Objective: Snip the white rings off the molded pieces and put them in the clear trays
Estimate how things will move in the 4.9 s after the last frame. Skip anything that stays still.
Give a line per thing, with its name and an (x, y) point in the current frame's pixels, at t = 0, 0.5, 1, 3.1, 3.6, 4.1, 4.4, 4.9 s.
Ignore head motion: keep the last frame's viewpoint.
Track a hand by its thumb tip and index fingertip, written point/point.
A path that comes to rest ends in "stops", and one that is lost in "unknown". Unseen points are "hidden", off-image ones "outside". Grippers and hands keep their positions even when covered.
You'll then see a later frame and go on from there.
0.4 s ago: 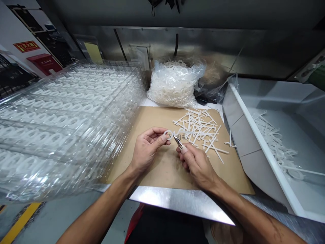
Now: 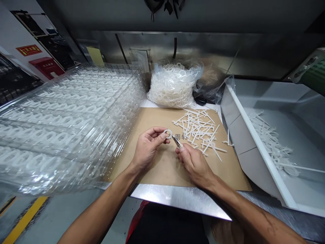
small cutting pliers: (178, 143) (178, 145) (178, 145) hidden hidden (168, 160) (168, 160) (172, 154)
white plastic ring: (168, 134) (164, 131) (128, 172) hidden hidden hidden hidden hidden
white plastic ring: hidden hidden hidden hidden hidden (207, 105) (156, 140) (154, 143)
white molded plastic runner: hidden hidden hidden hidden (296, 137) (218, 102) (162, 138) (161, 140)
white plastic ring: hidden hidden hidden hidden hidden (230, 100) (168, 137) (168, 136)
left hand: (168, 134)/(166, 130) (165, 132)/(162, 129) (126, 176)/(123, 172) (273, 157)/(268, 152) (295, 127)/(283, 130) (210, 102)/(203, 106) (155, 143)/(155, 143) (153, 146)/(156, 141)
right hand: (180, 147)/(179, 157) (180, 147)/(179, 157) (179, 147)/(176, 157) (162, 182)/(170, 177) (162, 182)/(175, 180) (170, 168)/(173, 159) (171, 166)/(172, 161) (173, 159)/(171, 155)

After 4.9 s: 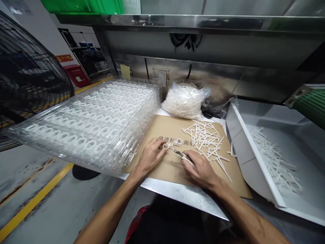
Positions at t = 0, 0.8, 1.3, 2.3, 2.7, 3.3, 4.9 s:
white molded plastic runner: (173, 144) (176, 145) (176, 145) (178, 147) (184, 145) hidden hidden
white plastic ring: (179, 141) (183, 139) (183, 140) (185, 143) (194, 144) hidden hidden
left hand: (166, 148)/(168, 144) (167, 152)/(169, 145) (167, 153)/(169, 145) (169, 155)/(171, 146) (169, 153)/(171, 147) (166, 151)/(166, 145) (152, 79)/(149, 80)
right hand: (183, 160)/(181, 157) (183, 159)/(182, 168) (182, 160)/(181, 168) (182, 160)/(184, 170) stops

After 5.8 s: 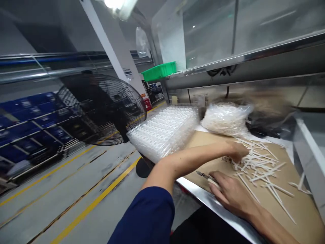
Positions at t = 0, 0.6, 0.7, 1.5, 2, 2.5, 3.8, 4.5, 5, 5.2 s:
small cutting pliers: (208, 178) (209, 178) (210, 178) (206, 179) (207, 177) (219, 164) (224, 160) stops
white molded plastic runner: hidden (223, 156) (214, 153) (218, 144) (206, 141) (216, 144) (220, 150) stops
white plastic ring: hidden (218, 155) (217, 156) (217, 152) (211, 148) (211, 147) (214, 148) stops
left hand: (234, 161)/(236, 162) (215, 151)/(214, 152) (213, 153)/(212, 154) (216, 154)/(217, 151) (213, 152)/(212, 154) (213, 150)/(213, 146) (214, 150)/(217, 145) stops
right hand: (210, 182)/(208, 178) (212, 182)/(208, 178) (212, 182)/(209, 178) (209, 185)/(210, 180) (210, 182)/(211, 179) (220, 169)/(218, 168) (226, 162)/(224, 170) stops

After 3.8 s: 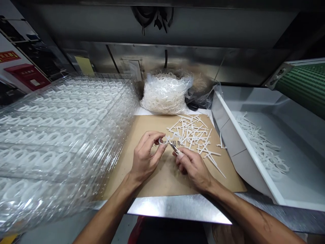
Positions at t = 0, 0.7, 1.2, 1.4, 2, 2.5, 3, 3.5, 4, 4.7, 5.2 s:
small cutting pliers: (176, 150) (177, 151) (176, 149) (176, 149) (175, 150) (173, 151) (174, 155) (173, 154) (173, 155) (174, 154) (173, 161)
left hand: (164, 143)/(166, 136) (164, 144)/(166, 135) (165, 144)/(168, 137) (165, 145)/(168, 138) (165, 144)/(168, 137) (162, 143)/(161, 135) (29, 123)/(43, 99) (126, 78)/(124, 76) (130, 80)/(129, 79) (123, 200)/(134, 178) outside/(159, 235)
right hand: (178, 153)/(177, 162) (178, 153)/(175, 161) (179, 152)/(175, 159) (179, 152)/(175, 161) (178, 153)/(177, 164) (177, 154)/(175, 165) (176, 157)/(175, 169) (177, 155)/(175, 168) (176, 156)/(174, 168) (176, 160)/(172, 160) (173, 168)/(170, 158)

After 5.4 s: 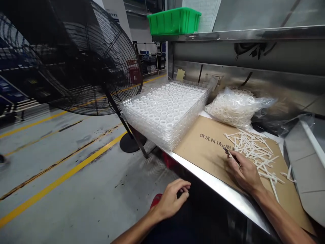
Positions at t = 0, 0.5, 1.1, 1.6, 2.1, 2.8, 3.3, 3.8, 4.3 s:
small cutting pliers: (232, 157) (228, 154) (226, 158) (224, 157) (222, 157) (219, 156) hidden hidden hidden
left hand: (186, 194)/(192, 188) (147, 136)/(134, 122) (152, 135)/(143, 121) (153, 137)/(141, 126) (152, 136)/(140, 126) (223, 168)/(228, 154) (290, 165)/(311, 160) outside outside
right hand: (230, 160)/(227, 153) (228, 161)/(226, 153) (227, 167)/(224, 157) (224, 162)/(221, 156) (224, 162)/(222, 157) (220, 161)/(221, 158) (222, 161)/(222, 154) (217, 164)/(219, 162) unknown

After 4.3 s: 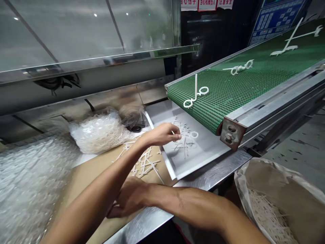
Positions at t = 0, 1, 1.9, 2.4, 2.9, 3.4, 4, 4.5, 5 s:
small cutting pliers: hidden (110, 190) (101, 201) (99, 207) stops
white molded piece with two rings: (188, 135) (95, 190) (86, 195) (86, 198) stops
left hand: (181, 138)/(179, 141) (86, 203)/(90, 203) (77, 214)/(75, 207) (77, 217)/(69, 210) (79, 218)/(69, 211) stops

